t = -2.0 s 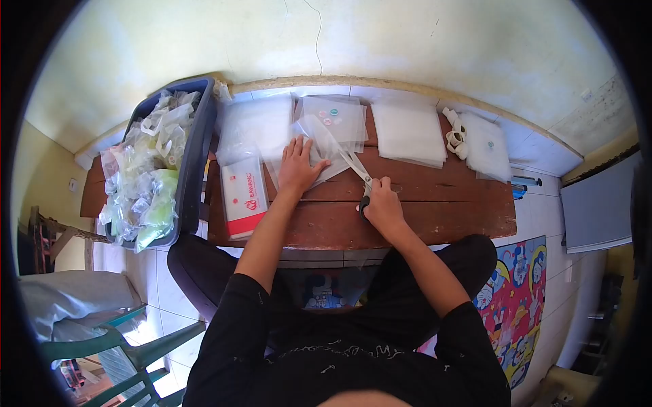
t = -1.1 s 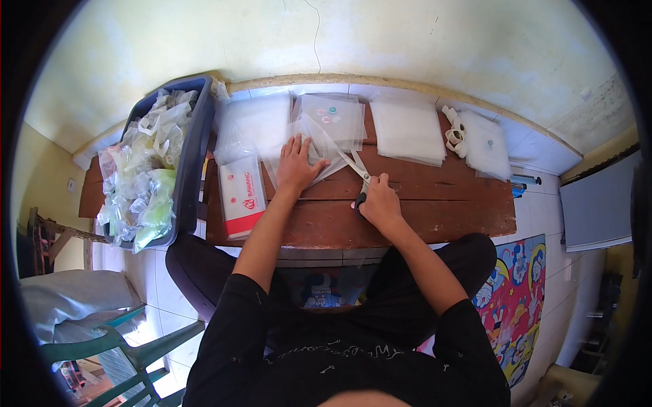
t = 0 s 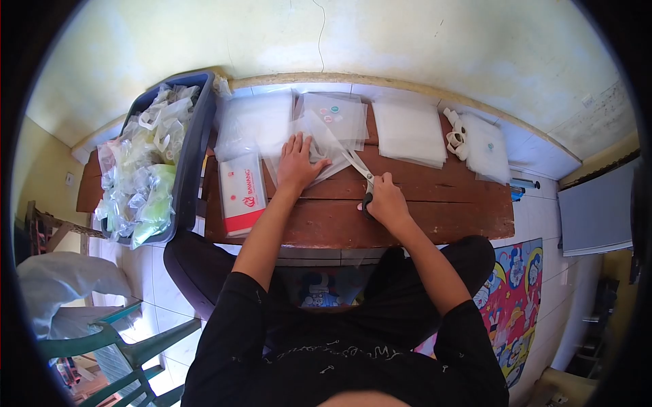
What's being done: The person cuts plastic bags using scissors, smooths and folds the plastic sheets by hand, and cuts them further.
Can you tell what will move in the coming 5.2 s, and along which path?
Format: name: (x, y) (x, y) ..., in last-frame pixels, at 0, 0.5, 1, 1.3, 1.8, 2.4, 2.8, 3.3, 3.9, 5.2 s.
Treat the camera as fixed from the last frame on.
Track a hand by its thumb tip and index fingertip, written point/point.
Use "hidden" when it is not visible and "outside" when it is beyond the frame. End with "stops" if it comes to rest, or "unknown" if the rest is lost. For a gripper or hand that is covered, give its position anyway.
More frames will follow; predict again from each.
black-handled scissors: (369, 176) (366, 175) (364, 170) (364, 169) (359, 162) (356, 151) (354, 145) (348, 135) (340, 118) (375, 171)
right hand: (361, 204)/(378, 187) (360, 199)/(376, 184) (360, 194)/(373, 178) (363, 191)/(373, 177) (361, 182)/(368, 169) (362, 167)/(365, 157) (357, 164)/(362, 151) (357, 149)/(356, 141) (341, 136)/(348, 125) (374, 193)/(381, 177)

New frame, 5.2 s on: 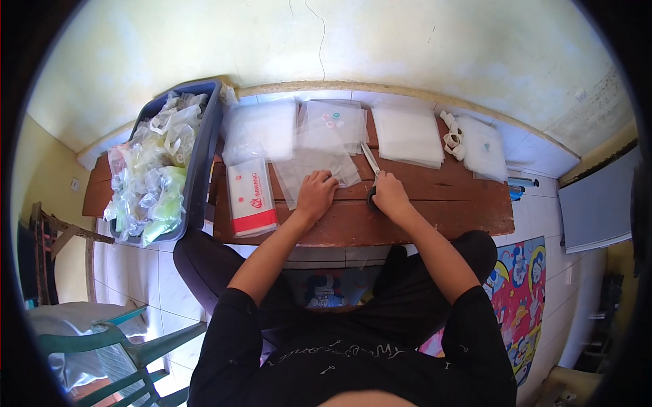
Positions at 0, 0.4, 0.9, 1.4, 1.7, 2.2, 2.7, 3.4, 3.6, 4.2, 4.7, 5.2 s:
clear plastic sheet: (319, 163) (327, 160) (344, 182) (359, 171) (378, 158) (413, 130) (410, 133) stops
clear plastic sheet: (297, 177) (297, 177) (297, 177) (297, 177) (297, 177) (297, 177) (297, 177) (297, 177) (297, 177) (318, 173) stops
left hand: (338, 188)/(335, 184) (344, 180)/(342, 179) (331, 168)/(324, 161) (331, 159)/(332, 159) (349, 146)/(348, 144) (392, 123)/(385, 113) (387, 124)/(379, 111) (396, 138)/(396, 128) (393, 136)/(393, 127) (339, 163)/(336, 155) (273, 186)/(268, 176) (272, 214)/(270, 191)
right hand: (375, 194)/(382, 178) (360, 172)/(369, 171) (380, 154)/(366, 154) (391, 145)/(385, 147) (407, 142)/(405, 137) (435, 130)/(439, 125) (436, 136)/(438, 127) (427, 141)/(430, 138) (427, 136)/(430, 131) (360, 164)/(361, 158) (279, 185)/(281, 173) (276, 205)/(273, 186)

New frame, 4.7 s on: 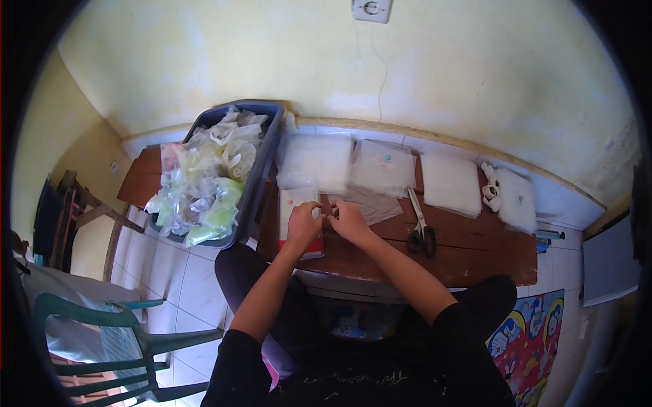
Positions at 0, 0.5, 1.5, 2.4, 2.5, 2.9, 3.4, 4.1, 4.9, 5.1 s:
red and white pack of plastic bags: (300, 220) (305, 221) (311, 244) stops
clear plastic sheet: (369, 207) (369, 207) (364, 208) (321, 139) (315, 138) (319, 155) (319, 154) (317, 162) stops
left hand: (324, 216)/(320, 206) (318, 242)/(319, 221) (346, 223)/(341, 206) (277, 161)/(299, 164) (277, 156)/(296, 160) (299, 162)/(300, 162) (292, 153)/(290, 151) (293, 166)/(287, 156) (307, 186)/(302, 179) (311, 215)/(301, 199)
right hand: (330, 216)/(333, 205) (323, 234)/(323, 216) (387, 204)/(396, 198) (332, 113)/(333, 112) (328, 108)/(329, 108) (335, 122)/(342, 121) (343, 132)/(353, 122) (336, 163)/(344, 148) (332, 191)/(336, 178) (329, 209)/(330, 194)

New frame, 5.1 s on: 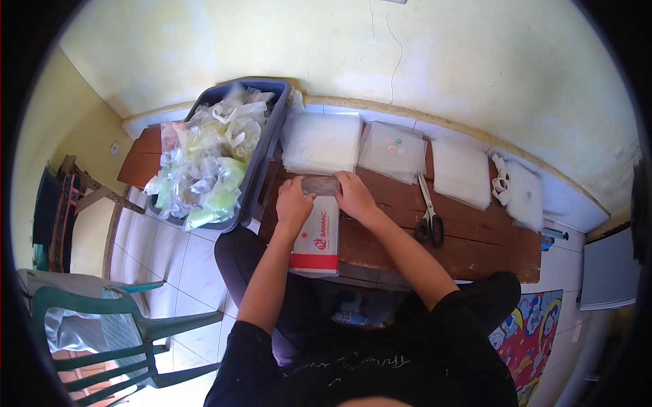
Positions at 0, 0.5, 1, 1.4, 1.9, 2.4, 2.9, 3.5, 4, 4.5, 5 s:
red and white pack of plastic bags: (317, 229) (335, 230) (341, 217) (334, 204) (324, 208) stops
left hand: (317, 198)/(308, 181) (330, 204)/(326, 187) (352, 191)/(353, 181) (350, 186)/(351, 180) (357, 209)/(355, 186) (356, 212)/(353, 186) (357, 213)/(354, 186) (354, 211)/(354, 185) (354, 209)/(352, 185) (350, 207)/(351, 187) (356, 207)/(355, 185)
right hand: (336, 192)/(337, 177) (358, 194)/(356, 187) (375, 201)/(374, 196) (363, 204)/(364, 196) (358, 201)/(363, 196) (357, 199)/(359, 195) (352, 199)/(356, 199) (356, 192)/(357, 192) (358, 191)/(361, 194) (377, 185)/(379, 189) (368, 195)/(369, 198)

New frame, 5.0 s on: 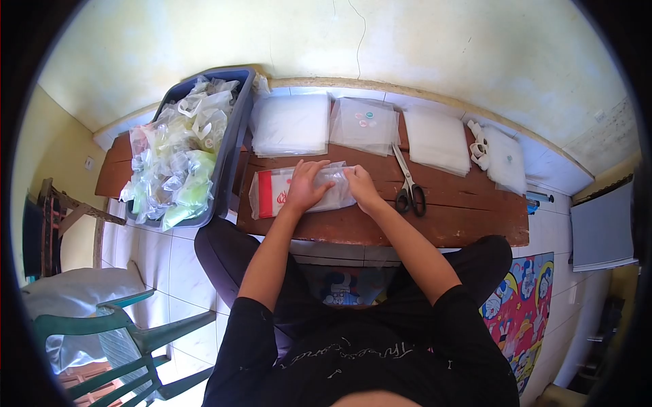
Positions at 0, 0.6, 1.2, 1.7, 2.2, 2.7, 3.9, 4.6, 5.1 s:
red and white pack of plastic bags: (297, 189) (296, 191) (297, 192) (293, 194) (288, 195) (285, 191) (279, 190) stops
clear plastic bag: (338, 183) (336, 184) (334, 185) (341, 179) (358, 166) (380, 149) (383, 158) (384, 189) (371, 203)
left hand: (331, 184)/(328, 162) (331, 183)/(328, 164) (321, 181)/(325, 169) (320, 180)/(323, 169) (318, 180)/(320, 167) (309, 177)/(315, 167) (338, 163)/(342, 152) (340, 164)/(346, 160) (338, 173)/(337, 173)
right hand: (342, 170)/(344, 174) (340, 171)/(343, 171) (339, 172)/(341, 175) (359, 156)/(361, 158) (403, 135)/(398, 139) (435, 130)/(425, 133) (428, 136)/(415, 138) (419, 150)/(404, 146) (404, 176)/(402, 177)

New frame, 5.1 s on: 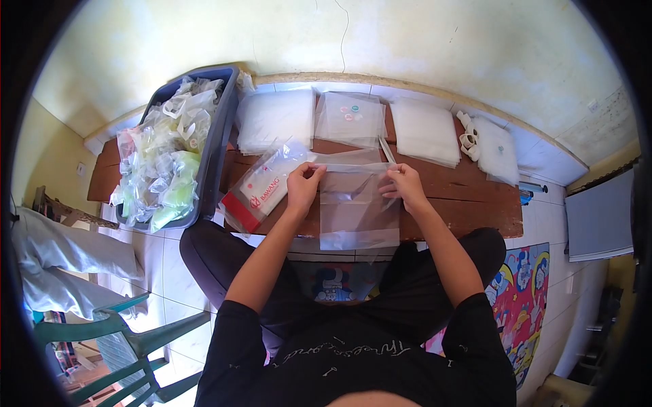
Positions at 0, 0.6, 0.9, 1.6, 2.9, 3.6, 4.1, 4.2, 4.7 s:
clear plastic bag: (358, 197) (358, 177) (353, 187) (353, 188) (349, 188) (341, 180) (350, 184) (349, 182) (337, 183)
left hand: (323, 168)/(322, 168) (323, 164)/(314, 152) (332, 173)/(327, 164) (325, 161)/(325, 152) (311, 154)/(316, 152) (315, 164)/(311, 144) (323, 160)/(324, 140) (333, 173)/(335, 154) (314, 158)/(316, 154)
right hand: (391, 169)/(389, 170) (394, 170)/(393, 148) (387, 181)/(383, 170) (390, 167)/(390, 156) (394, 173)/(392, 173) (377, 174)/(379, 167) (374, 180)/(372, 169) stops

